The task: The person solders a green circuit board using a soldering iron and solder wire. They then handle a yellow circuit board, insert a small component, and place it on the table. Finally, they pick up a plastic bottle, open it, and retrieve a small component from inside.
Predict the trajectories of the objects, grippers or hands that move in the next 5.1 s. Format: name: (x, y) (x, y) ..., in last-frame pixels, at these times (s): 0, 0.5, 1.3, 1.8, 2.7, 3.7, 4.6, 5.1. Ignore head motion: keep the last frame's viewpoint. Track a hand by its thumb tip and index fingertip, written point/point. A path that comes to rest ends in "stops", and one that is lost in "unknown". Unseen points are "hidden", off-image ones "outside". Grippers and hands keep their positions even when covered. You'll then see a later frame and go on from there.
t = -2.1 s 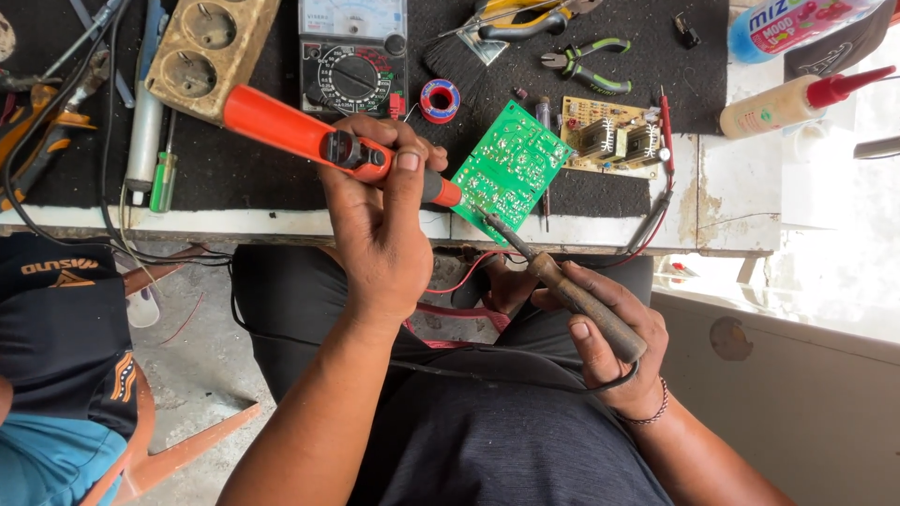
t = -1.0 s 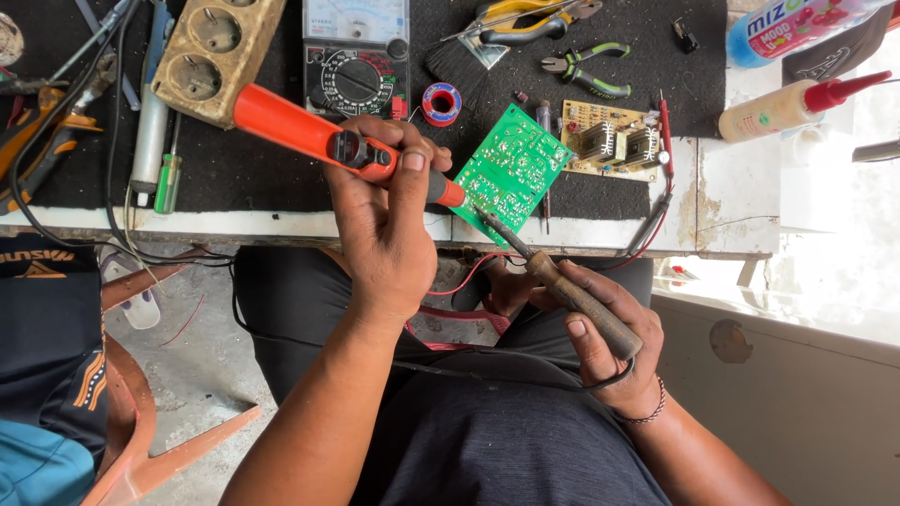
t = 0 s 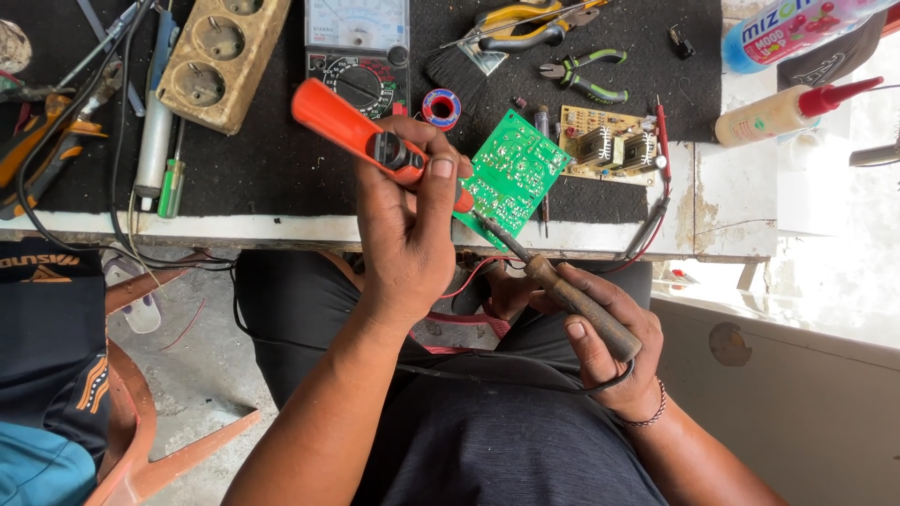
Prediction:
red and black desoldering pump: (385, 149) (441, 149) (248, 153) (250, 222) (274, 102) (278, 109) stops
wooden-handled soldering iron: (562, 291) (565, 292) (609, 288) (606, 289) (617, 294) (542, 218) outside outside
left hand: (441, 161)/(432, 144) (483, 168)/(480, 153) (197, 166)/(333, 175) (171, 210)/(303, 269) (296, 123)/(253, 71) (549, 361)/(520, 278) outside outside
right hand: (570, 321)/(565, 271) (570, 322)/(566, 271) (612, 335)/(619, 276) (605, 335)/(618, 277) (604, 344)/(621, 297) (518, 293)/(530, 208) (536, 304)/(533, 246) (563, 299)/(566, 249)

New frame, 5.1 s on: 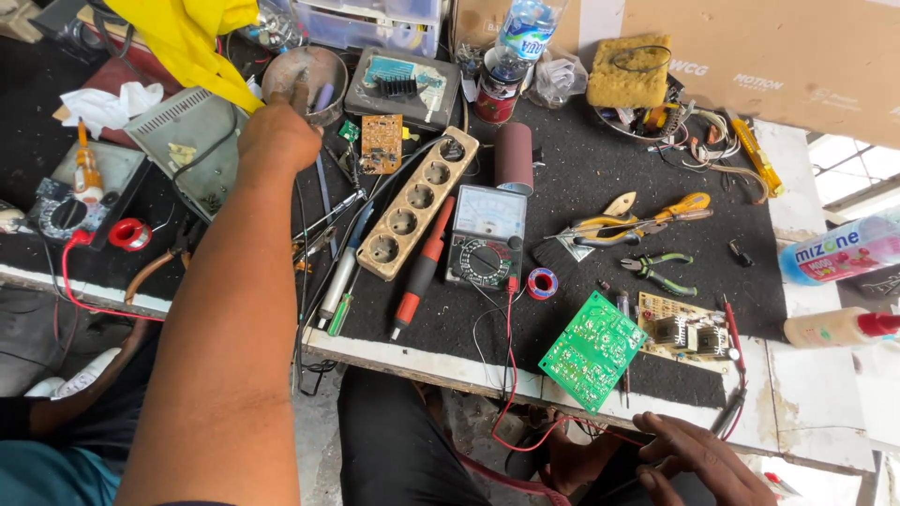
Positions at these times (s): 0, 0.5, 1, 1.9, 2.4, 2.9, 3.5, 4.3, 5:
wooden-handled soldering iron: (298, 96) (315, 130) (315, 130) hidden hidden hidden hidden hidden hidden
green and yellow circuit board with heatsinks: (593, 350) (593, 350) (595, 354) (592, 352) (586, 341) (569, 318) (568, 313) (573, 337) (561, 357)
small dark capacitor: (603, 284) (603, 284) (614, 323) (636, 406) (615, 395) (618, 367) (620, 366) (627, 408) (612, 428)
left hand: (315, 125)/(296, 84) (477, 277)/(477, 275) (598, 426)/(565, 342) (600, 421)/(567, 347) (579, 389)/(557, 345) (545, 356)/(542, 324) (534, 359)/(524, 301) (522, 358)/(533, 317) (555, 386)/(544, 322)
right hand: (644, 464)/(648, 416) (661, 429)/(659, 386) (608, 288)/(604, 282) (637, 410)/(638, 401) (615, 401)/(608, 389) (621, 374)/(615, 365) (622, 371)/(613, 361) (630, 415)/(619, 403) (622, 435)/(605, 427)

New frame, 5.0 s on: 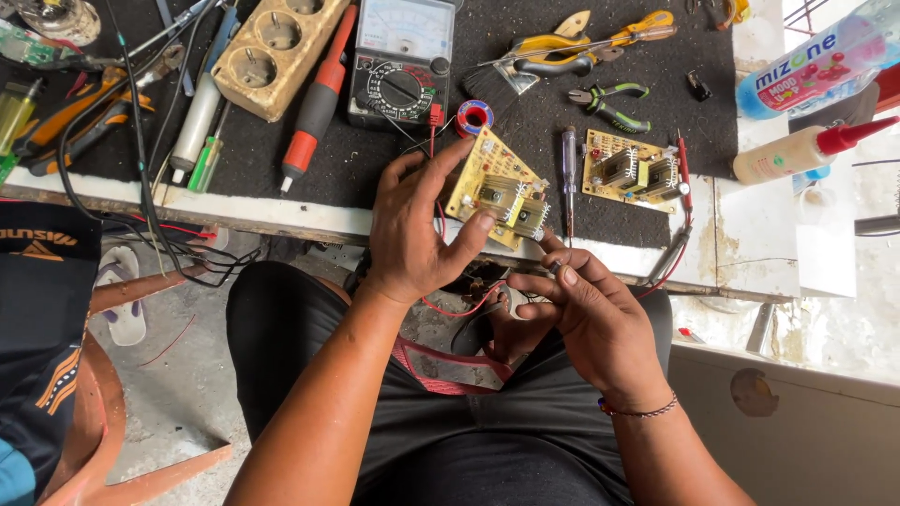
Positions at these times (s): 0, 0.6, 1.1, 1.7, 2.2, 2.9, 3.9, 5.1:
small dark capacitor: (557, 267) (569, 263) (585, 260) (606, 243) (620, 245) (618, 246) (590, 201) (493, 168)
left hand: (490, 217)/(475, 137) (470, 189)/(465, 156) (471, 189)/(465, 154) (472, 190)/(466, 154) stops
right hand: (569, 273)/(549, 269) (581, 271)/(570, 260) (589, 273)/(594, 250) (619, 258)/(610, 241) (635, 261)/(623, 247) (636, 261)/(624, 246) (608, 216)/(591, 194) (504, 178)/(498, 161)

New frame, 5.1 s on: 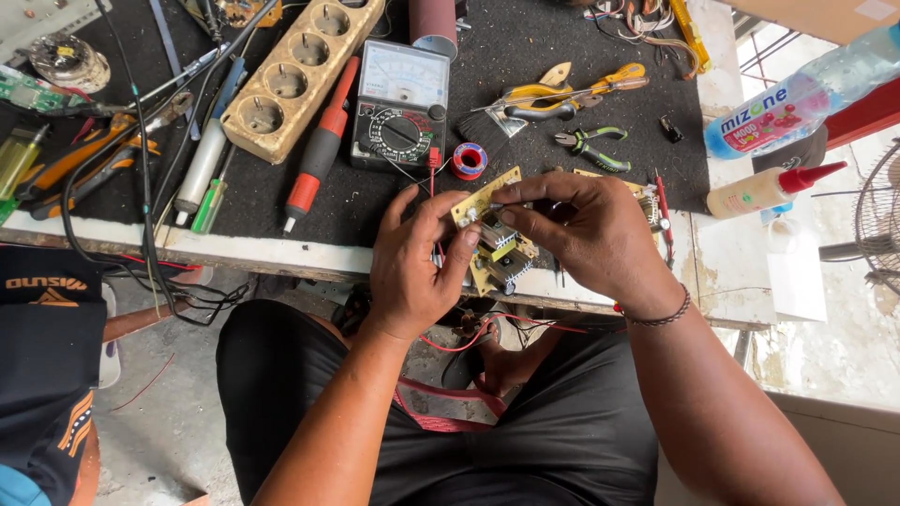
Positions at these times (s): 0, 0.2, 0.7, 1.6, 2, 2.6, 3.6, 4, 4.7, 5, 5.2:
right hand: (505, 216)/(498, 200) (503, 216)/(499, 200) (497, 202)/(489, 191) (495, 204)/(489, 193) (496, 205)/(491, 196) (494, 206)/(484, 196) (490, 205)/(474, 195) stops

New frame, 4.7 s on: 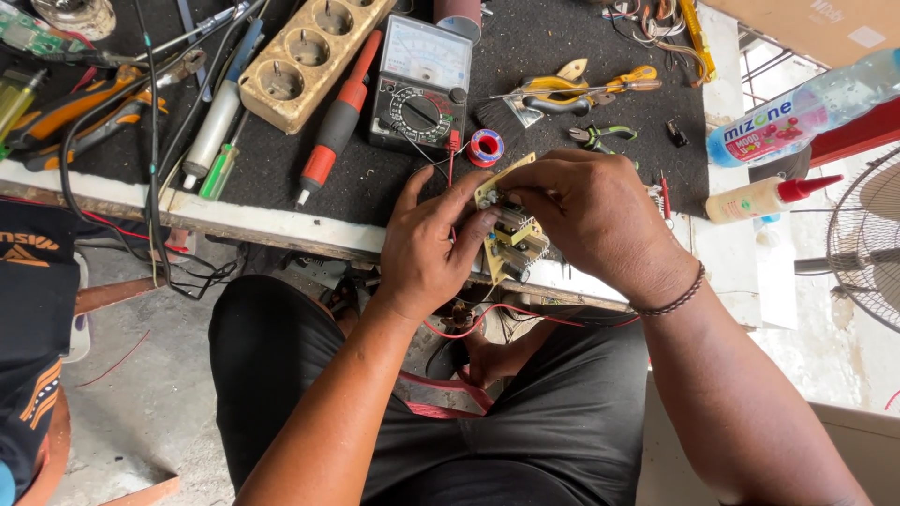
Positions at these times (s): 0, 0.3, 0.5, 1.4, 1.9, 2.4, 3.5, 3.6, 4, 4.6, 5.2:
green and yellow circuit board with heatsinks: (509, 226) (510, 227) (509, 227) (510, 224) (517, 215) (501, 195) (483, 202) (483, 201) (484, 208) (500, 233) (516, 248)
left hand: (495, 215)/(490, 174) (495, 216)/(492, 174) (494, 216)/(491, 172) (493, 210)/(492, 168) (486, 204)/(489, 169) (454, 188)/(458, 159) (456, 183)/(448, 157) (461, 179)/(452, 143) (469, 192)/(460, 147) (497, 233)/(500, 192) (516, 259)/(507, 226)
right hand: (516, 188)/(501, 180) (514, 188)/(501, 183) (515, 187)/(500, 181) (524, 189)/(510, 181) (554, 191)/(550, 166) (521, 260)/(532, 203) (500, 247)/(504, 212) (500, 248)/(505, 214) (500, 250)/(507, 213) (508, 248)/(511, 223) (513, 258)/(514, 233)

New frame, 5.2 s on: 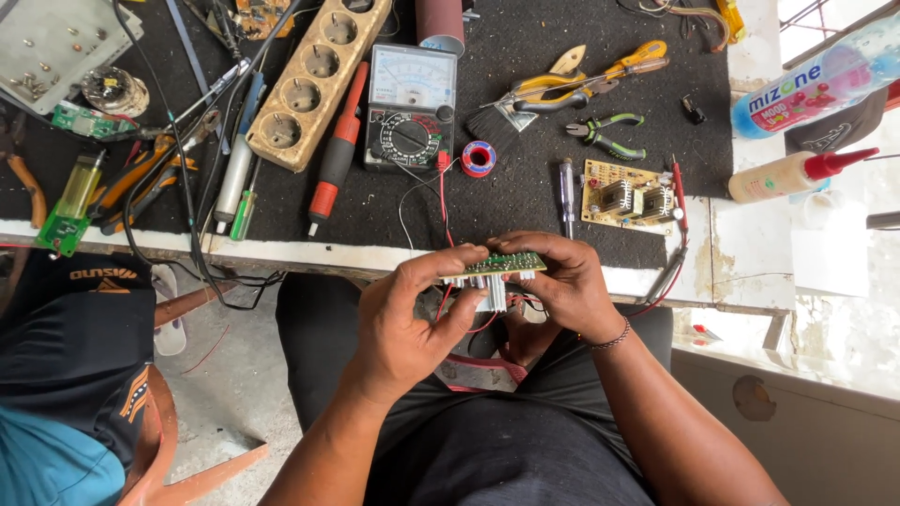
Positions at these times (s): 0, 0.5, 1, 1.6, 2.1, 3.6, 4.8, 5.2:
green and yellow circuit board with heatsinks: (492, 273) (530, 317) (531, 316) (530, 311) (518, 249) (518, 237) (528, 231) (513, 236)
left hand: (482, 291)/(469, 264) (514, 373)/(495, 364) (512, 371)/(499, 353) (505, 366)/(497, 344) (502, 241)/(481, 226) (514, 191)/(502, 190) (507, 189)/(497, 187) (502, 206)/(500, 200)
right hand: (499, 275)/(500, 250) (527, 310)/(521, 280) (528, 307)/(528, 281) (527, 305)/(525, 279) (523, 278)/(530, 257) (508, 275)/(528, 276) (516, 265)/(534, 237) (516, 301)/(562, 214)

